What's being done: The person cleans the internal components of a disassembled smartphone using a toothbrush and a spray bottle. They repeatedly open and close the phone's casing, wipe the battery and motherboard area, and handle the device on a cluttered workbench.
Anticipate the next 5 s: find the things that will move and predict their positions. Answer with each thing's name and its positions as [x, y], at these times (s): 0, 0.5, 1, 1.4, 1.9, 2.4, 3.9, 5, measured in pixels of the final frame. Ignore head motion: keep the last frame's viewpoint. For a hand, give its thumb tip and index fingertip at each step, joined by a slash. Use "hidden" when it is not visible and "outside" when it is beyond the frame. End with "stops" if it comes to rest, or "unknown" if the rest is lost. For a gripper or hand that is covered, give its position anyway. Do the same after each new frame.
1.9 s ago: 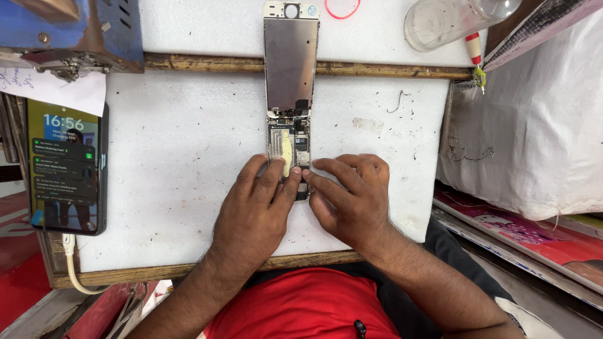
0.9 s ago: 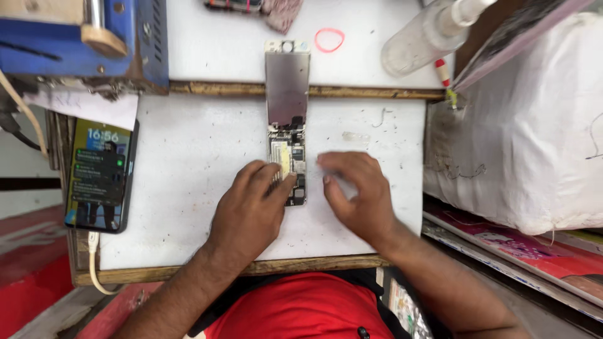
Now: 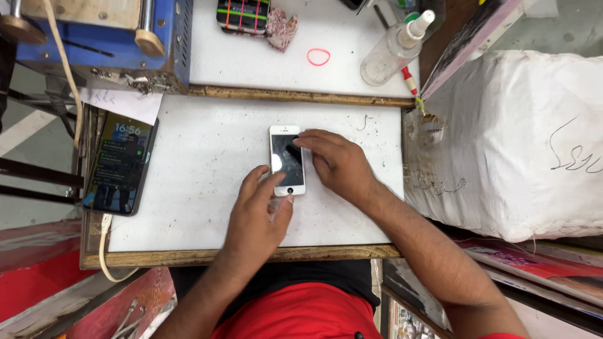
white and gold iPhone: [286, 160] [280, 158] [294, 180] [295, 185] [296, 191] [294, 189] [292, 196] [277, 191]
left hand: [292, 197]/[281, 169] [293, 180]/[278, 144] [303, 208]/[285, 162] [305, 219]/[293, 174] [311, 225]/[300, 179] [309, 222]/[297, 176] [296, 211]/[301, 188] [276, 217]/[272, 181]
right hand: [314, 155]/[299, 139] [322, 139]/[324, 110] [314, 175]/[298, 135] [316, 196]/[302, 144] [319, 202]/[304, 151] [317, 199]/[302, 150] [306, 184]/[301, 171] [303, 181]/[295, 171]

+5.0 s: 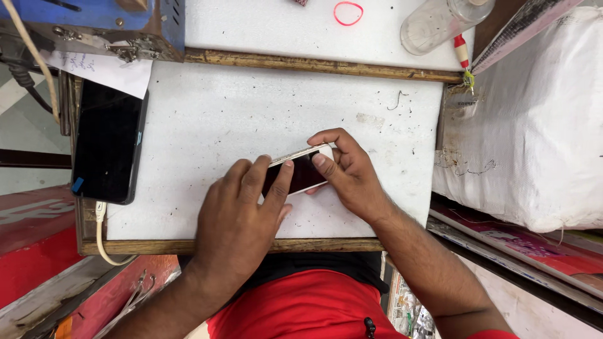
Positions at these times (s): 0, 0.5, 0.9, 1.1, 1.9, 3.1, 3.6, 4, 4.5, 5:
white and gold iPhone: [290, 176] [293, 177] [290, 184] [290, 186] [310, 177] [315, 176] [303, 186] [288, 190] [308, 168] [292, 187]
left hand: [287, 201]/[285, 162] [292, 221]/[288, 169] [289, 228]/[292, 180] [289, 227]/[293, 183] [306, 203]/[314, 179] [312, 200]/[320, 183] [291, 195]/[282, 171] [288, 199]/[275, 184] [311, 193]/[307, 187] [293, 201]/[278, 183]
right hand: [318, 160]/[310, 148] [323, 197]/[308, 128] [324, 212]/[300, 142] [324, 213]/[299, 145] [330, 167]/[326, 154] [336, 167]/[340, 157] [321, 180]/[314, 164] [297, 198]/[292, 183] [333, 159]/[318, 161] [303, 197]/[300, 173]

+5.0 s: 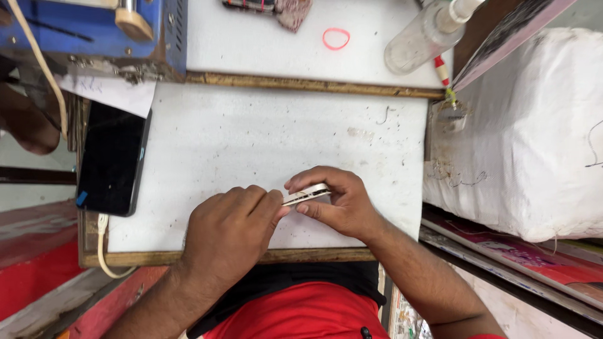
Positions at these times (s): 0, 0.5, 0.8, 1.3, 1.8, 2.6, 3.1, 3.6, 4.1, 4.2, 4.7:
white and gold iPhone: [287, 200] [284, 201] [288, 203] [286, 202] [295, 189] [300, 196] [305, 200] [300, 202] [300, 213] [303, 215] [302, 218]
left hand: [288, 214]/[274, 196] [291, 214]/[278, 194] [298, 212]/[289, 189] [296, 203]/[284, 197] [292, 202]/[296, 181] [306, 221]/[306, 174] [310, 227]/[309, 188] [303, 230]/[292, 200] [301, 245]/[296, 199] [300, 245]/[300, 200] [296, 247]/[295, 211]
right hand: [298, 210]/[295, 187] [308, 198]/[299, 190] [313, 201]/[306, 187] [300, 203]/[299, 192] [306, 207]/[314, 172] [312, 206]/[325, 182] [324, 208]/[330, 188] [316, 216]/[321, 198] [306, 241]/[309, 209] [308, 243]/[312, 208] [304, 249]/[315, 198]

